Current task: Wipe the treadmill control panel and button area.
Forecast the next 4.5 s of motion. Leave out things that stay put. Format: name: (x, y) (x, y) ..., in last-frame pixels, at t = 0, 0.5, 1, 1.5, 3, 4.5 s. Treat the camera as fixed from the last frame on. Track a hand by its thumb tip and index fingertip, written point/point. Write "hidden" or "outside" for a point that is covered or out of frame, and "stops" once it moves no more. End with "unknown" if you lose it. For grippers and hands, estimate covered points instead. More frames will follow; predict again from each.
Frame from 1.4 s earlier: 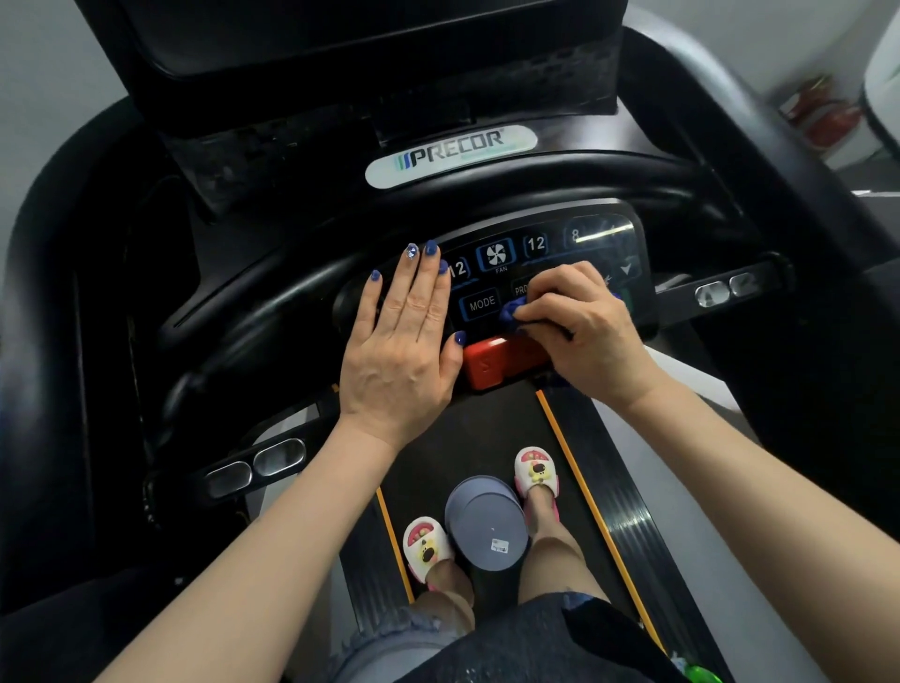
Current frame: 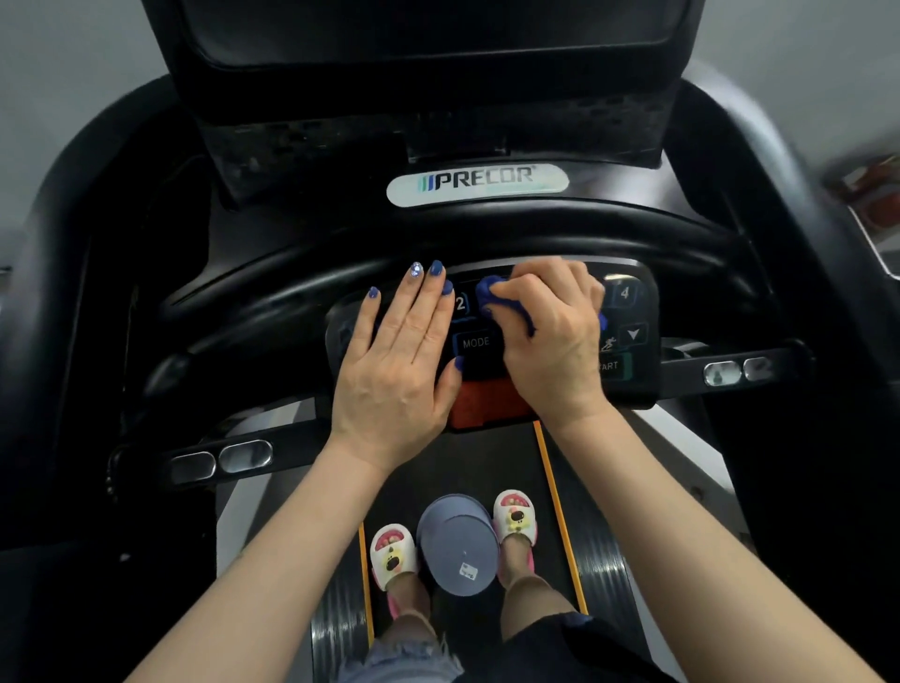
blue cleaning cloth: (495, 296) (507, 279) (470, 273) (534, 262) (558, 333) (576, 366)
left hand: (451, 341)/(437, 279) (451, 344)/(438, 280) (449, 345)/(438, 283) (474, 338)/(458, 273) (490, 367)/(484, 301) (501, 373)/(491, 308)
right hand: (494, 293)/(499, 293) (510, 280)/(514, 277) (478, 273)/(480, 272) (535, 259)/(537, 256) (565, 331)/(570, 332) (586, 375)/(590, 372)

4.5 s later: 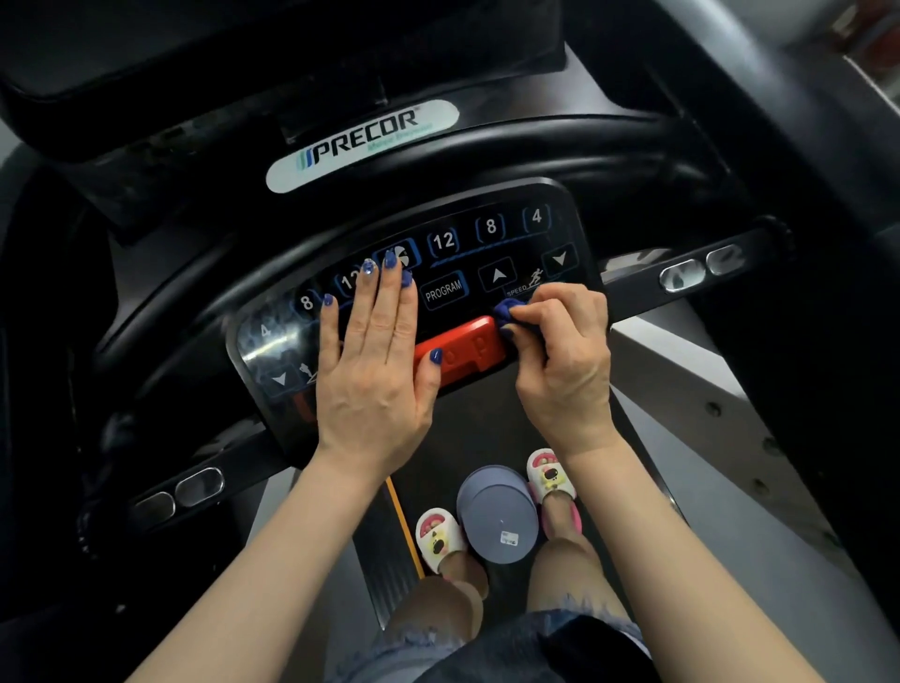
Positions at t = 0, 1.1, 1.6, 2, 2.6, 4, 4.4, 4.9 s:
blue cleaning cloth: (509, 310) (475, 328) (459, 332) (422, 353) (413, 369) (513, 277) (486, 252) (449, 231)
left hand: (426, 339)/(395, 273) (378, 365)/(347, 299) (376, 366)/(346, 301) (361, 368)/(343, 300) (348, 370)/(344, 303) (410, 342)/(397, 275) stops
right hand: (521, 317)/(525, 313) (488, 330)/(490, 319) (473, 335)/(470, 325) (437, 354)/(432, 348) (426, 372)/(421, 365) (520, 285)/(526, 279) (495, 260)/(502, 251) (458, 233)/(463, 230)

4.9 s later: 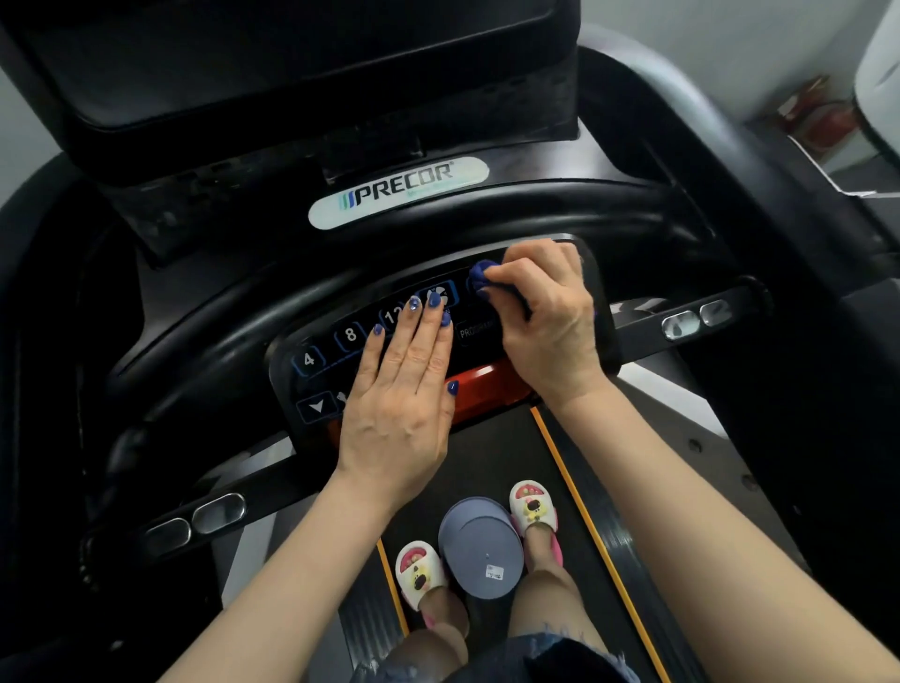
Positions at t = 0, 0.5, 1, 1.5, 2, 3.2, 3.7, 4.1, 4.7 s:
blue cleaning cloth: (485, 276) (483, 270) (547, 246) (565, 263) (569, 310) (623, 326) (595, 248) (531, 224) (504, 311)
left hand: (442, 375)/(435, 313) (457, 349)/(443, 288) (462, 347)/(446, 285) (483, 340)/(469, 278) (483, 339)/(470, 277) (476, 341)/(465, 279) (476, 340)/(465, 277) (382, 355)/(352, 292) (306, 430)/(274, 368)
right hand: (494, 278)/(498, 276) (493, 268)/(496, 266) (556, 245)/(558, 245) (581, 261)/(581, 260) (581, 312)/(581, 311) (614, 325)/(626, 312) (598, 256)/(602, 235) (550, 232)/(539, 211) (411, 284)/(385, 253)

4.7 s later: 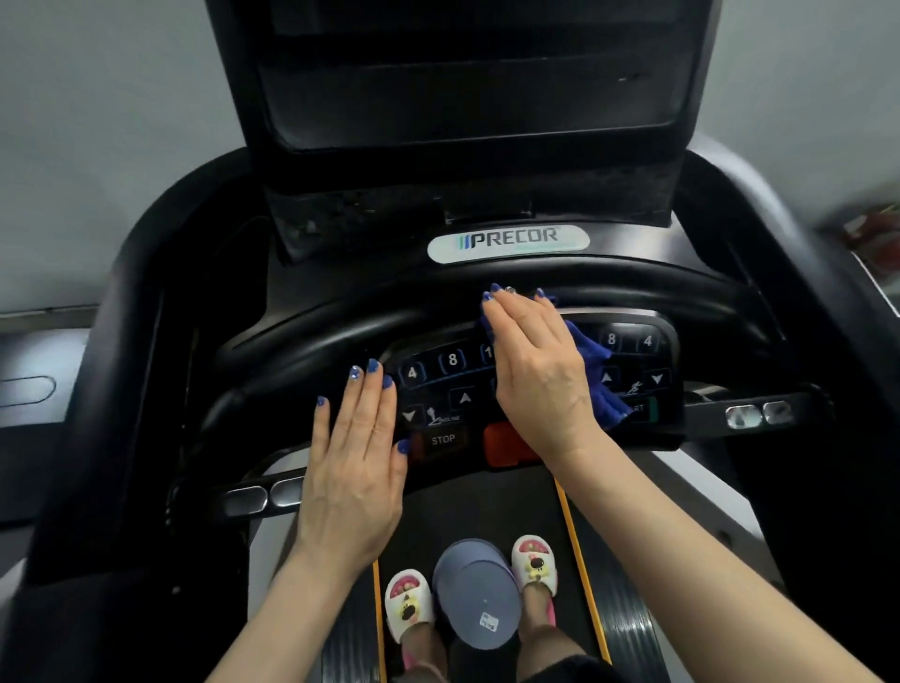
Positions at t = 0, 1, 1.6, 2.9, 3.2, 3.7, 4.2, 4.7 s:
blue cleaning cloth: (593, 369) (473, 398) (433, 474) (344, 469) (321, 473) (328, 484) (419, 433) (770, 419)
left hand: (395, 435)/(380, 374) (325, 516)/(320, 451) (282, 553)/(263, 489) (256, 567)/(217, 509) (243, 575)/(215, 513) (220, 597)/(200, 527) (354, 480)/(347, 421) (638, 432)/(656, 372)
right hand: (512, 327)/(497, 296) (386, 427)/(362, 411) (357, 482)/(338, 470) (280, 502)/(257, 487) (262, 511)/(231, 498) (278, 525)/(255, 519) (442, 444)/(430, 435) (792, 437)/(788, 419)

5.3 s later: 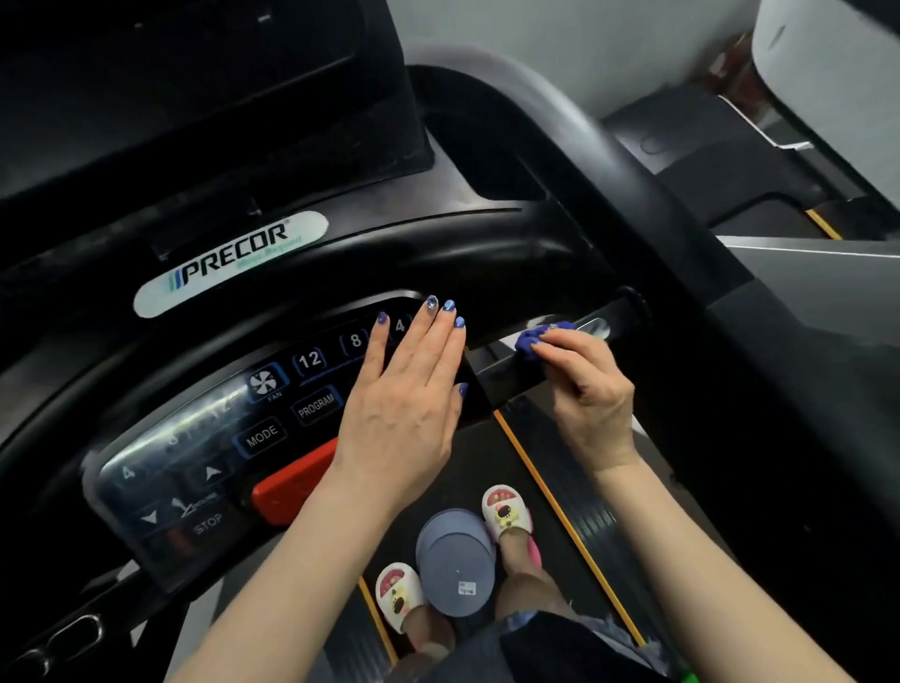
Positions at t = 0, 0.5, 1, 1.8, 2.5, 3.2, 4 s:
blue cleaning cloth: (537, 338) (555, 326) (660, 214) (612, 155) (560, 92) (441, 82) (183, 271)
left hand: (456, 377)/(451, 317) (468, 368)/(457, 310) (510, 315)/(496, 250) (515, 226)/(472, 169) (467, 167)/(405, 123) (464, 182)/(406, 137) (11, 332)/outside
right hand: (549, 356)/(541, 340) (567, 345)/(559, 326) (685, 216)/(685, 197) (587, 180)/(630, 141) (472, 89)/(489, 41) (467, 72)/(432, 57) (119, 176)/outside

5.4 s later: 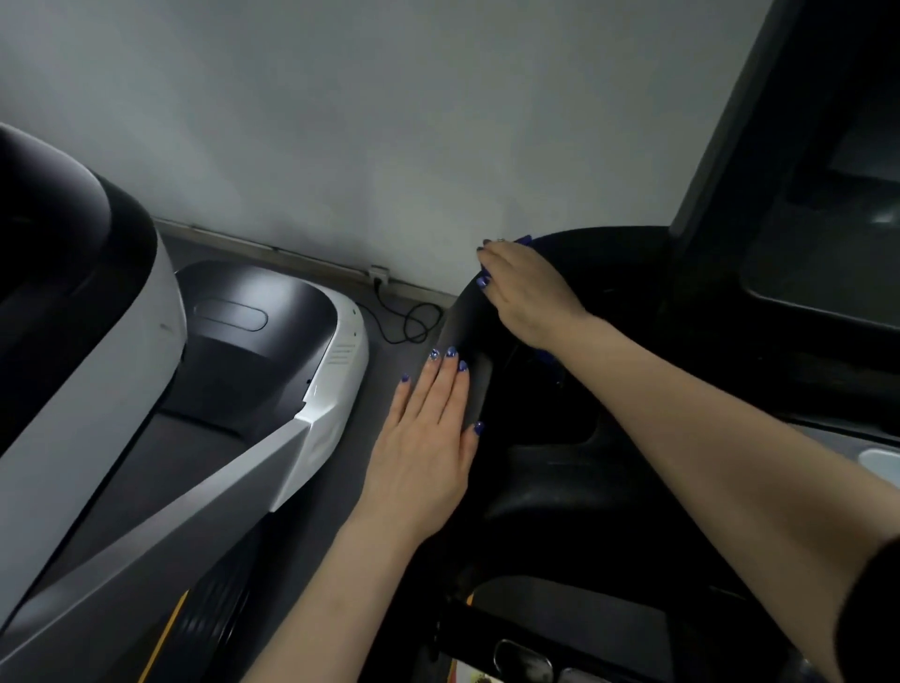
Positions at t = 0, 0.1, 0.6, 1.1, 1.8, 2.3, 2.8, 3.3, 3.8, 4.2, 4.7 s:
blue cleaning cloth: (529, 245) (504, 256) (440, 357) (374, 527) outside hidden hidden outside outside outside outside
left hand: (470, 419)/(455, 366) (449, 434)/(436, 381) (365, 518)/(355, 453) (267, 581)/(281, 501) outside unknown
right hand: (493, 280)/(489, 254) (473, 291)/(465, 259) (421, 421)/(410, 390) (362, 626)/(336, 566) outside unknown

